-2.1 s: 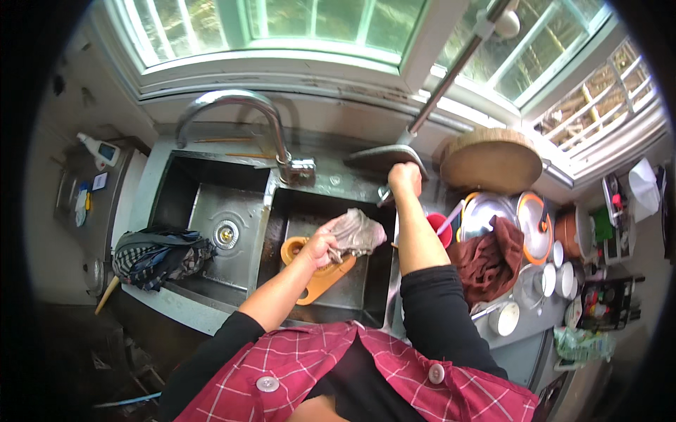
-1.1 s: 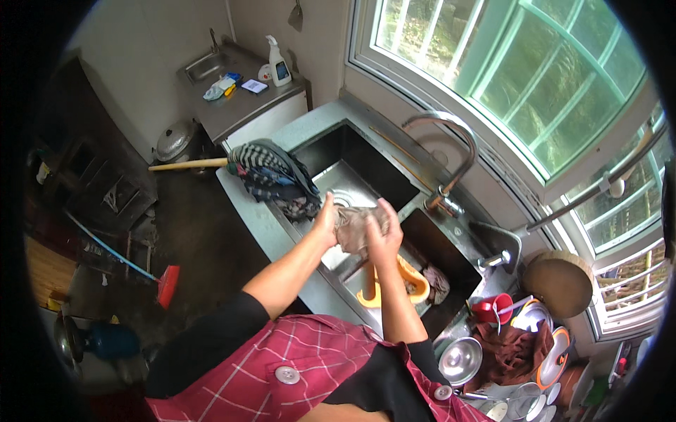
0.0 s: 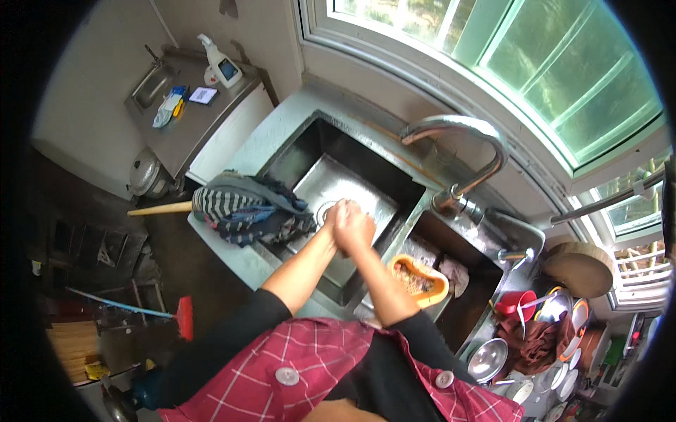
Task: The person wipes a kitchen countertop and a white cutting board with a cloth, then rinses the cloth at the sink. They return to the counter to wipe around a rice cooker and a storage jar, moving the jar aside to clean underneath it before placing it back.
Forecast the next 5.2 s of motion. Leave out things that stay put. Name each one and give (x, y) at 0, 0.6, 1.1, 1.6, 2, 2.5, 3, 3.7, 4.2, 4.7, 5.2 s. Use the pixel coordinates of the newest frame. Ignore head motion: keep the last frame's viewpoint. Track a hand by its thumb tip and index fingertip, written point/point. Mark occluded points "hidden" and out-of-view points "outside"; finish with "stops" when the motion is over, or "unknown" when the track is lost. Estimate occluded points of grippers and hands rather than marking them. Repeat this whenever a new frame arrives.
beige cleaning cloth: (344, 216) (342, 209) (337, 216) (340, 209) (360, 210) (346, 201) (364, 209) (357, 212) (364, 206) (346, 212) (366, 220)
left hand: (355, 198)/(360, 205) (322, 188)/(344, 195) (351, 201)/(353, 207) (345, 210)/(340, 211) (356, 191)/(352, 195) (318, 189)/(327, 175) (341, 190)/(367, 197) (353, 190)/(365, 195) (328, 192)/(333, 195) (357, 207)/(374, 205) (366, 199)/(378, 201)
right hand: (350, 197)/(353, 205) (338, 216)/(351, 199) (345, 202)/(348, 212) (338, 198)/(341, 208) (399, 187)/(387, 195) (370, 195)/(371, 182) (323, 228)/(329, 219) (373, 189)/(375, 187) (376, 192)/(381, 184) (349, 211)/(357, 208) (384, 188)/(387, 195)

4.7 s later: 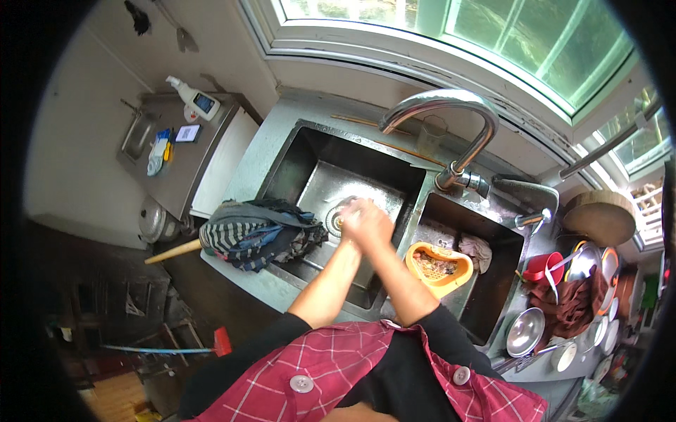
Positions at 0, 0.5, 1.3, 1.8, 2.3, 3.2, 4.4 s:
beige cleaning cloth: (350, 214) (373, 217) (377, 225) (370, 208) (371, 206) (347, 198) (323, 214)
left hand: (359, 207)/(376, 201) (368, 197)/(380, 196) (369, 201)/(371, 209) (344, 180)/(384, 194) (352, 198)/(369, 193) (340, 205)/(351, 180) (313, 199)/(324, 199)
right hand: (352, 213)/(360, 208) (383, 182)/(388, 187) (376, 177)/(377, 190) (402, 167)/(399, 179) (456, 177)/(464, 172) (487, 177)/(483, 179) (341, 184)/(337, 179)

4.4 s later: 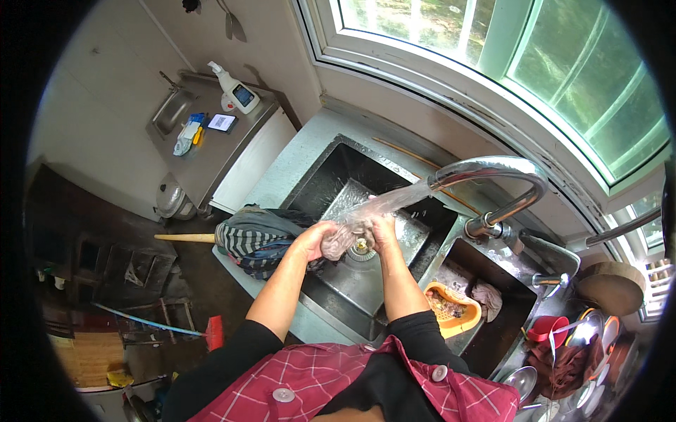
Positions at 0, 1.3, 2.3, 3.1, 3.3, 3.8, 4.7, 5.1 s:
beige cleaning cloth: (342, 237) (357, 223) (367, 229) (357, 240) (357, 231) (368, 219) (376, 241) (367, 235)
left hand: (336, 221)/(346, 222) (333, 203)/(357, 209) (367, 211)/(375, 211) (347, 215)/(373, 213) (381, 234)/(377, 221) (362, 209)/(371, 210) (373, 216)/(383, 217) (362, 212)/(376, 215)
right hand: (367, 211)/(363, 204) (374, 205)/(370, 204) (382, 204)/(381, 203) (328, 259)/(328, 246) (348, 235)/(357, 231) (367, 211)/(371, 215) (381, 204)/(381, 210) (386, 203)/(385, 206)

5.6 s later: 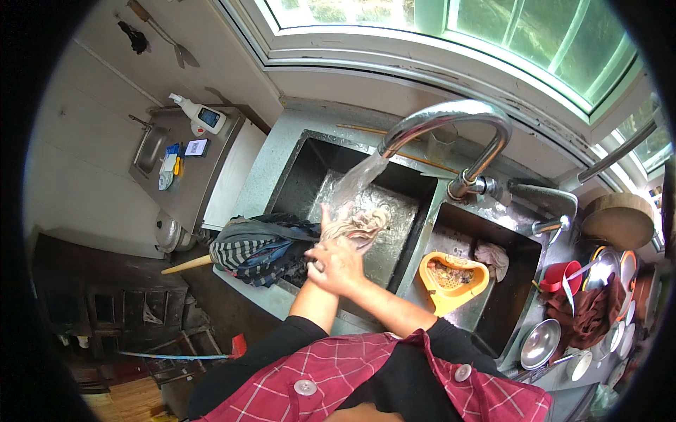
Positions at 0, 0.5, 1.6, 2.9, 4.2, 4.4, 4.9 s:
beige cleaning cloth: (355, 227) (344, 210) (352, 216) (336, 242) (352, 264) (360, 248) (377, 240)
left hand: (335, 203)/(360, 204) (318, 198)/(336, 199) (338, 202)/(355, 197) (318, 216)/(326, 217) (346, 239)/(359, 246) (352, 243)/(369, 240) (386, 256)/(384, 249)
right hand: (317, 260)/(317, 252) (363, 173)/(356, 177) (368, 186)/(377, 183) (344, 253)/(339, 208) (362, 277)/(352, 252) (392, 257)/(398, 208) (365, 218)/(371, 218)

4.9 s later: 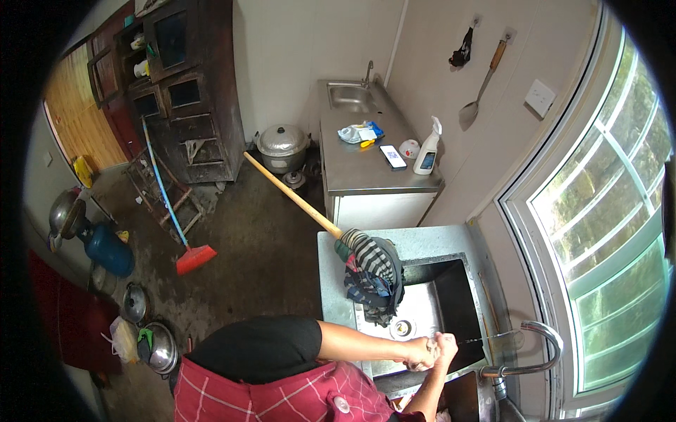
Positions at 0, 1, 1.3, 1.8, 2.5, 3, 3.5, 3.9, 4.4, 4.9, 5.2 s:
beige cleaning cloth: (431, 351) (420, 369) (422, 352) (408, 346) (332, 388) (213, 420) outside outside hidden hidden hidden
left hand: (430, 364)/(431, 360) (430, 356)/(429, 371) (426, 364)/(420, 364) (410, 350)/(401, 341) (330, 400)/(323, 382) outside/(205, 415) outside outside unknown
right hand: (437, 333)/(439, 337) (448, 368)/(449, 339) (435, 337)/(438, 338) (419, 334)/(421, 334) (333, 382)/(337, 374) (219, 413)/(214, 398) outside/(151, 413) outside outside unknown

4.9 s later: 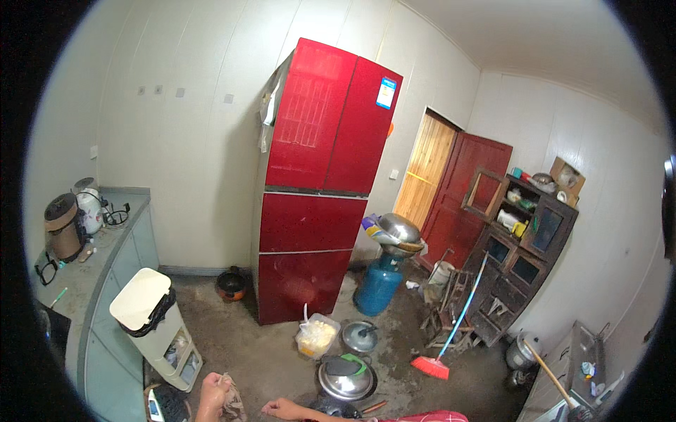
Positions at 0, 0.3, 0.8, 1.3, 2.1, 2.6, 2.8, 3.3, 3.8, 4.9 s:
beige cleaning cloth: (231, 401) (260, 376) (259, 318) (233, 290) (215, 246) (209, 243) (190, 238) (163, 214) (145, 191) (80, 196)
left hand: (229, 383)/(228, 384) (266, 372)/(263, 368) (260, 325)/(258, 317) (230, 285)/(230, 283) (230, 249)/(229, 250) (197, 241)/(195, 241) (184, 229)/(182, 229) (168, 217)/(165, 216) (149, 201)/(144, 196) (72, 204)/(68, 206)
right hand: (266, 401)/(262, 400) (254, 383)/(250, 382) (260, 319)/(254, 319) (237, 293)/(238, 294) (235, 259)/(235, 257) (220, 255)/(217, 252) (215, 251)/(212, 247) (168, 216)/(164, 215) (150, 187)/(146, 190) (76, 197)/(73, 198)

